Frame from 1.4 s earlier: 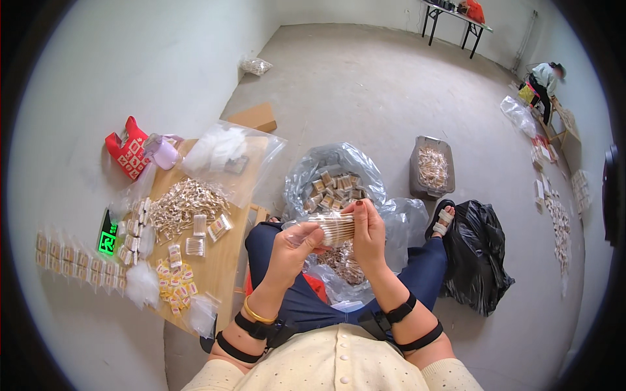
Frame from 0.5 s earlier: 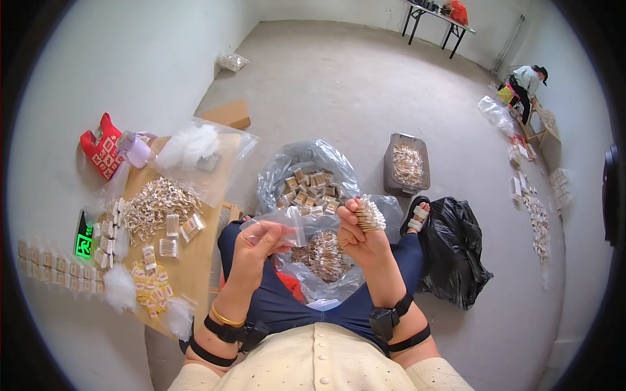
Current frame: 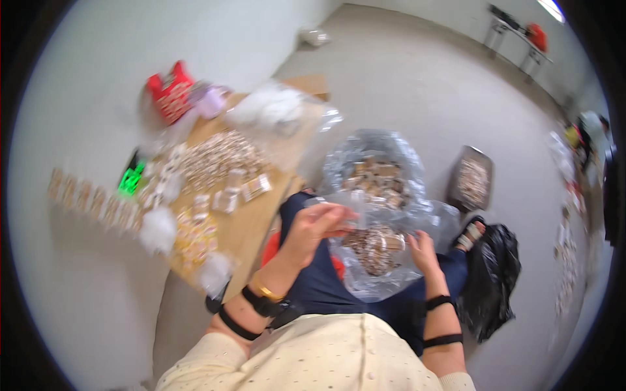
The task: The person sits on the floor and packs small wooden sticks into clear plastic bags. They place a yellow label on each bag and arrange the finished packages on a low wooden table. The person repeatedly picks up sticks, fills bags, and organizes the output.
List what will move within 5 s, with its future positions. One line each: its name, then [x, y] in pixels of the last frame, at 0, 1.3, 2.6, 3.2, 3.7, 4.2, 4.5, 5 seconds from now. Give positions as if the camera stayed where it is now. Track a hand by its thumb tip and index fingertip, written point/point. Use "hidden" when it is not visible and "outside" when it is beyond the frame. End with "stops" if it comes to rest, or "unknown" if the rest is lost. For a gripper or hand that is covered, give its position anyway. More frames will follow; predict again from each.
small clear zip bag: [340, 209] [208, 257] hidden hidden hidden hidden hidden hidden
small clear swab bag with yellow label: [226, 201] [226, 201] [264, 231] [329, 224] [353, 213] [346, 215] [352, 211] [363, 203]
left hand: [335, 210]/[346, 213] [190, 257]/[200, 258] [270, 233]/[267, 227] [314, 223]/[305, 209] [345, 227]/[339, 227] [311, 198]/[339, 206] [321, 191]/[332, 213] [341, 180]/[334, 197]
right hand: [409, 232]/[413, 228] [315, 231]/[313, 234] [338, 217]/[334, 217] [347, 233]/[348, 231] [344, 238]/[354, 239] [374, 220]/[371, 218] [381, 199]/[372, 201] [389, 184]/[376, 192]

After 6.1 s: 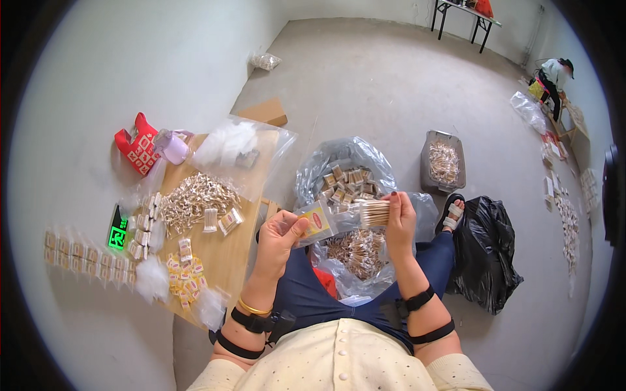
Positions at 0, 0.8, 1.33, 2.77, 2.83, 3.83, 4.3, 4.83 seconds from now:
small clear swab bag with yellow label: [315, 223] [307, 229] [282, 237] hidden hidden hidden hidden hidden
small clear swab bag with yellow label: [185, 249] [185, 249] [185, 249] [185, 247] [188, 246] [302, 227] [360, 227] [362, 220]
left hand: [307, 222]/[303, 225] [304, 229]/[298, 234] [281, 236]/[278, 240] [198, 250]/[184, 248] [200, 249]/[186, 247] [292, 237]/[286, 237] [338, 228]/[334, 234] [327, 202]/[342, 212]
right hand: [393, 195]/[384, 202] [329, 228]/[325, 223] [296, 232]/[301, 225] [263, 251]/[265, 250] [266, 250]/[268, 249] [296, 237]/[304, 233] [347, 234]/[350, 235] [375, 215]/[370, 218]

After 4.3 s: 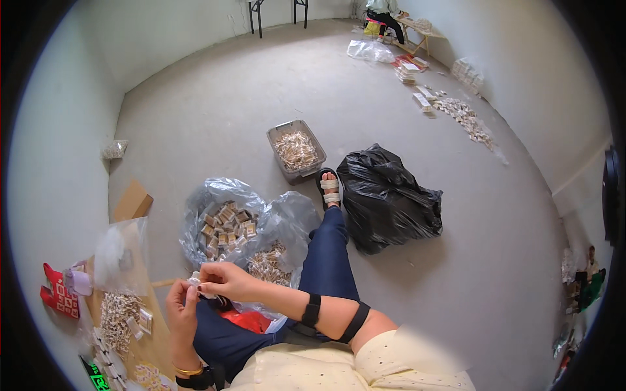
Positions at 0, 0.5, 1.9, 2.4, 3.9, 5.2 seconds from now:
small clear swab bag with yellow label: [195, 282] [195, 273] [195, 263] [197, 264] [321, 223] [377, 232]
left hand: [193, 287]/[195, 293] [170, 272]/[193, 270] [172, 259]/[179, 268] [173, 257]/[179, 266] [284, 196]/[282, 209] [348, 204]/[345, 207]
right hand: [202, 288]/[207, 286] [211, 259]/[213, 262] [202, 237]/[207, 240] [202, 238]/[208, 243] [341, 200]/[337, 207] [389, 209]/[385, 213]

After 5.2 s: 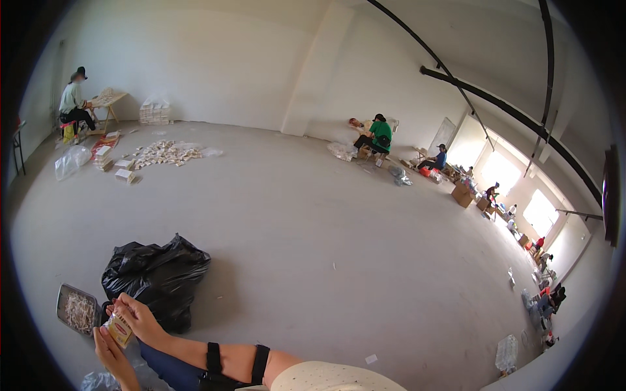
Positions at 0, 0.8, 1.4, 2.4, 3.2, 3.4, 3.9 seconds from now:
small clear swab bag with yellow label: [119, 329] outside hidden hidden hidden hidden hidden
right hand: [117, 305]/[120, 310] outside unknown

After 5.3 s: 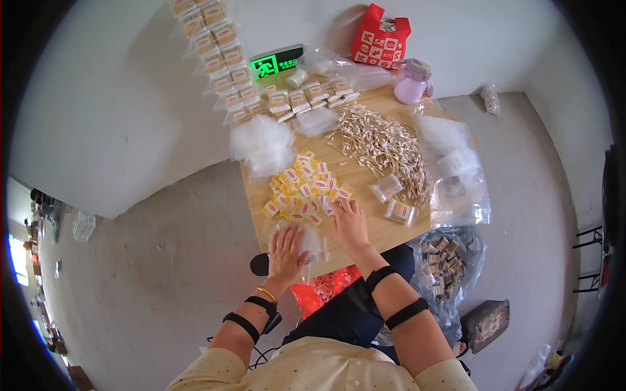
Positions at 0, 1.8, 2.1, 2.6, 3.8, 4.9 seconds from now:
stack of small clear bags: [303, 242] [296, 247] [301, 253] [303, 248] [300, 249] [302, 257]
left hand: [307, 252]/[302, 231] [301, 253]/[277, 231] [305, 273]/[289, 232] [300, 269]/[301, 222] [304, 269]/[283, 225] [299, 269]/[280, 233]
right hand: [336, 219]/[333, 205] [305, 247]/[323, 230] [307, 247]/[324, 230] [307, 248]/[322, 229] [307, 248]/[311, 240] [317, 268]/[317, 248]

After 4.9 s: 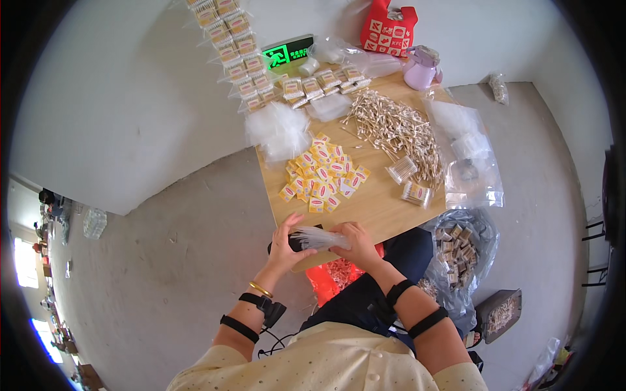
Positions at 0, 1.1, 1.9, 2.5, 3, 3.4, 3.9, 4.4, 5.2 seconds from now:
stack of small clear bags: [319, 239] [318, 232] [481, 244] [474, 165] [472, 150] stops
small clear swab bag with yellow label: [417, 194] [417, 194] [417, 194] [417, 194] [417, 194] [415, 192] [429, 231] [462, 291] [475, 330]
left hand: [316, 252]/[296, 216] [326, 251]/[311, 210] [465, 225]/[467, 205] [471, 209]/[491, 184] [471, 207]/[488, 196] [409, 196]/[411, 183] [425, 235]/[421, 223] [463, 287]/[466, 273] [479, 328]/[479, 316]
right hand: [334, 250]/[334, 230] [330, 242]/[336, 234] [478, 251]/[479, 247] [471, 180]/[472, 176] [469, 171]/[485, 161] [465, 239]/[465, 231] [448, 255]/[448, 251] [465, 296]/[464, 296] [480, 334]/[480, 335]

